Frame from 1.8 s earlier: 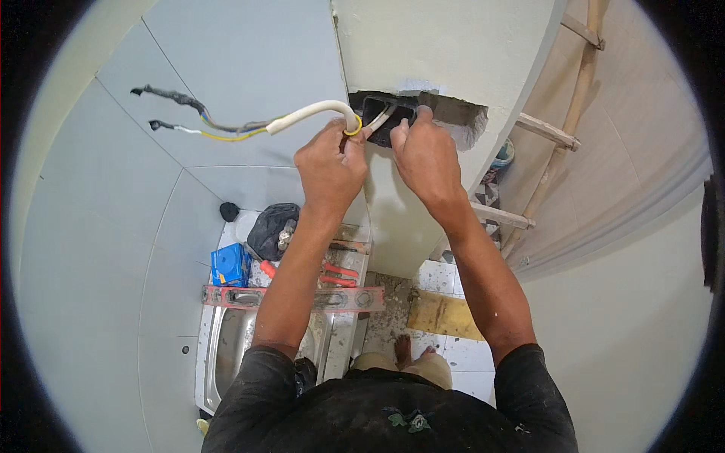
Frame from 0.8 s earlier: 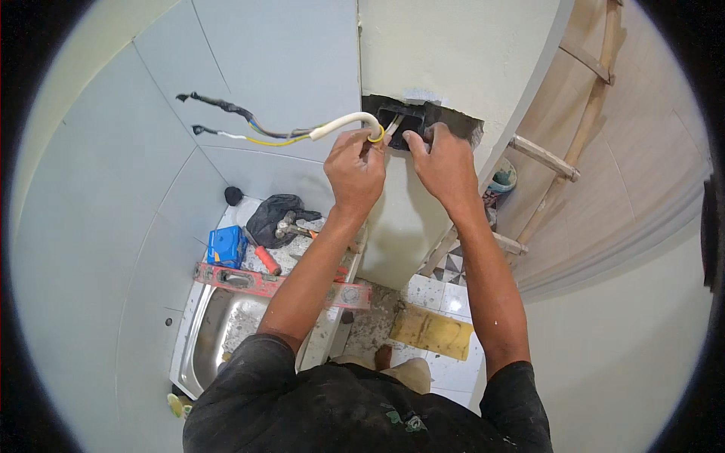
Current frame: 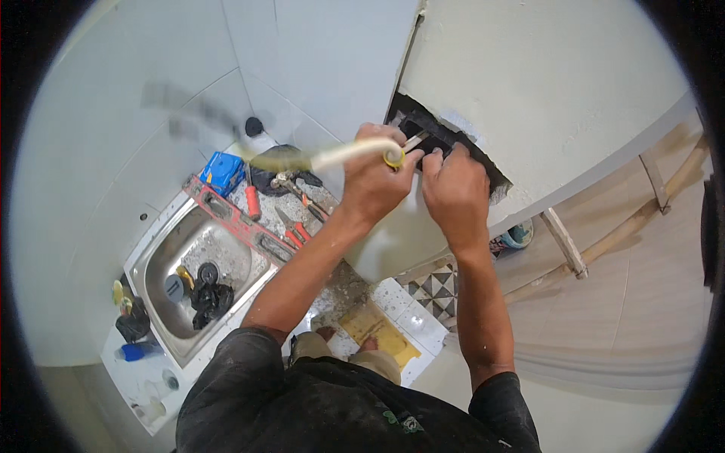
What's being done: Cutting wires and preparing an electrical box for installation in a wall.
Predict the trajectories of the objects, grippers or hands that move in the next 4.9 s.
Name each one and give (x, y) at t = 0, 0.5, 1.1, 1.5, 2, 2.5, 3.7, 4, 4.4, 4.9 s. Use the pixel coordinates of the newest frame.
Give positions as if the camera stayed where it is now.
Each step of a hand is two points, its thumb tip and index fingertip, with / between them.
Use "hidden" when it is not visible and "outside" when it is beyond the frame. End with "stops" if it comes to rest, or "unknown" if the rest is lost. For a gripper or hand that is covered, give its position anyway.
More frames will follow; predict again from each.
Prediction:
white cable with taped wire ends: (328, 159) (359, 122) (322, 114) (326, 144) (333, 135) (334, 166) (366, 197) stops
left hand: (417, 146)/(403, 147) (418, 133)/(400, 134) (411, 123)/(388, 131) (415, 136)/(392, 143) (407, 124)/(390, 130) (407, 143)/(397, 143) (402, 122)/(390, 124) (405, 120)/(391, 121) (399, 129)/(395, 129) (404, 124)/(397, 129)
right hand: (436, 152)/(452, 160) (432, 150)/(447, 162) (429, 157)/(447, 165) (429, 160)/(446, 145) (432, 156)/(443, 148) (427, 155)/(447, 142) (433, 145)/(443, 155) stops

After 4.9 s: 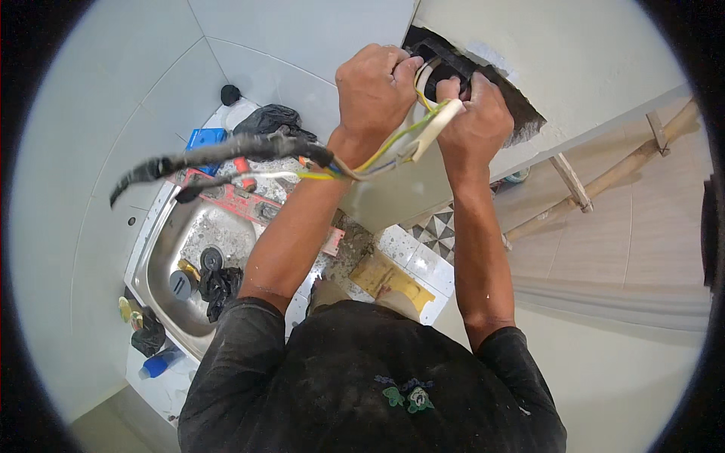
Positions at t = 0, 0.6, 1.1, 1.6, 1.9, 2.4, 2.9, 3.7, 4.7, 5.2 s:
black electrical box with cable through it: (439, 72) (447, 75) (450, 75) (450, 80) (446, 73) (444, 76) (455, 78) (441, 72) stops
left hand: (415, 60)/(407, 67) (419, 78)/(394, 76) (419, 73)/(393, 74) (424, 78)/(423, 62) (421, 73)/(421, 51) (396, 90)/(392, 67) (440, 116)/(434, 79) (418, 147)/(406, 113) (352, 338)/(346, 333) (277, 326)/(272, 321)
right hand: (454, 78)/(463, 90) (454, 88)/(478, 79) (455, 96)/(476, 102) (455, 98)/(461, 106) (454, 93)/(460, 100) (470, 100)/(487, 93) (473, 100)/(482, 106) (455, 157)/(461, 158) (438, 302)/(437, 303) (422, 337)/(423, 336)

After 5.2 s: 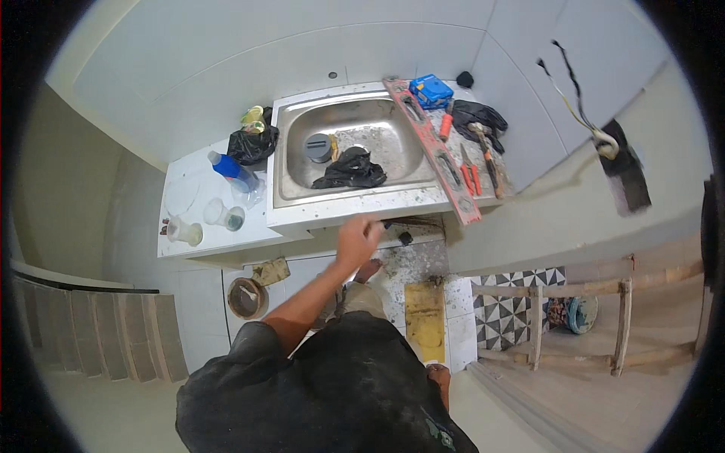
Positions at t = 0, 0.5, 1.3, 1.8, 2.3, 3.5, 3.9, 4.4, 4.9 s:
empty black electrical box: (406, 238) (406, 238) (406, 238) (406, 238) (406, 238) (418, 299) (501, 256) (587, 228) (604, 217)
left hand: (377, 229)/(375, 223) (370, 125)/(367, 123) (402, 185)/(402, 184) (376, 283)/(372, 280) (377, 304)/(369, 295) (419, 288)/(405, 275) (505, 244)/(508, 232) (587, 208)/(602, 184) (601, 193)/(603, 181)
right hand: (429, 366)/(429, 367) (445, 329)/(444, 333) (453, 304)/(451, 307) (452, 280)/(453, 282) (428, 280)/(427, 278) (420, 303)/(427, 302) (496, 260)/(510, 259) (593, 234)/(606, 235) (611, 223)/(615, 225)

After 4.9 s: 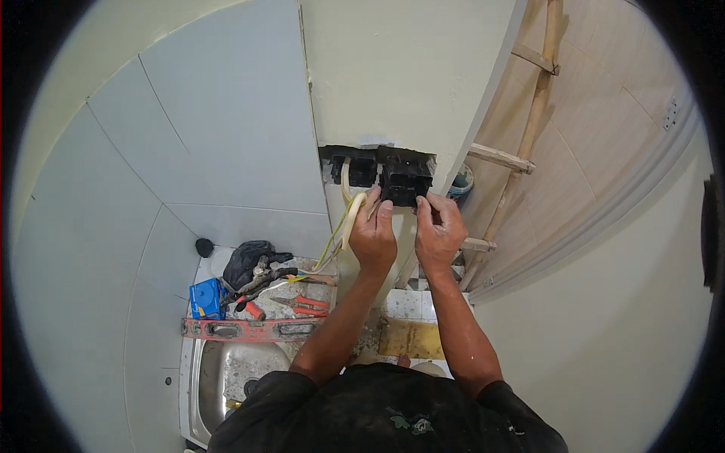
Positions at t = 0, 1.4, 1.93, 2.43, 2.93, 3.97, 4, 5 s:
empty black electrical box: (404, 181) (398, 178) (401, 180) (402, 176) (404, 176) (400, 174) (400, 174) (273, 291)
left hand: (391, 203)/(377, 186) (375, 192)/(372, 190) (378, 194)/(380, 196) (382, 192)/(380, 188) (385, 195)/(381, 191) (381, 188)/(379, 187) (382, 188)/(380, 187) (265, 294)/(259, 299)
right hand: (425, 200)/(429, 196) (420, 196)/(423, 192) (421, 196)/(426, 191) (420, 194)/(425, 189) (421, 197)/(425, 191) (420, 190)/(424, 187) (420, 190)/(424, 187) (352, 316)/(353, 313)

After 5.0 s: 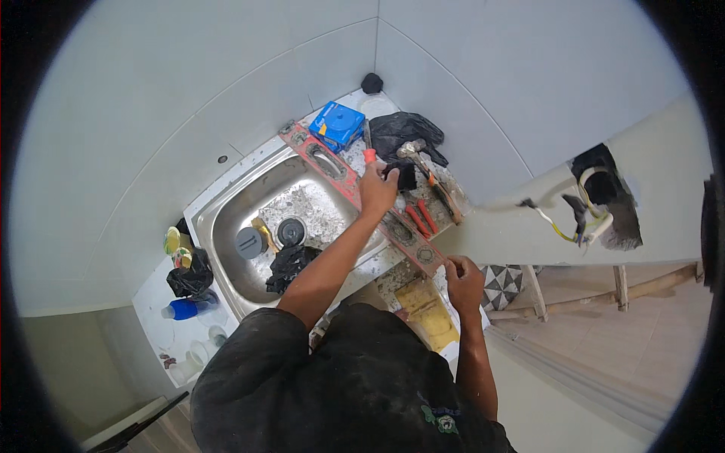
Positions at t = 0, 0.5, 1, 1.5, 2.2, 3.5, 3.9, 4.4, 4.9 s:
left hand: (395, 171)/(384, 169) (401, 163)/(392, 161) (401, 181)/(386, 162) (407, 226)/(396, 214) (414, 333)/(407, 328) (391, 234)/(387, 228) (399, 199)/(393, 199) (364, 167)/(359, 164) (376, 154)/(360, 140)
right hand: (448, 262)/(449, 260) (422, 220)/(432, 210) (423, 219)/(432, 204) (441, 218)/(446, 210) (470, 297)/(473, 288) (460, 310)/(465, 302) (457, 253)/(465, 242) (433, 208)/(443, 193) (436, 195)/(449, 189)

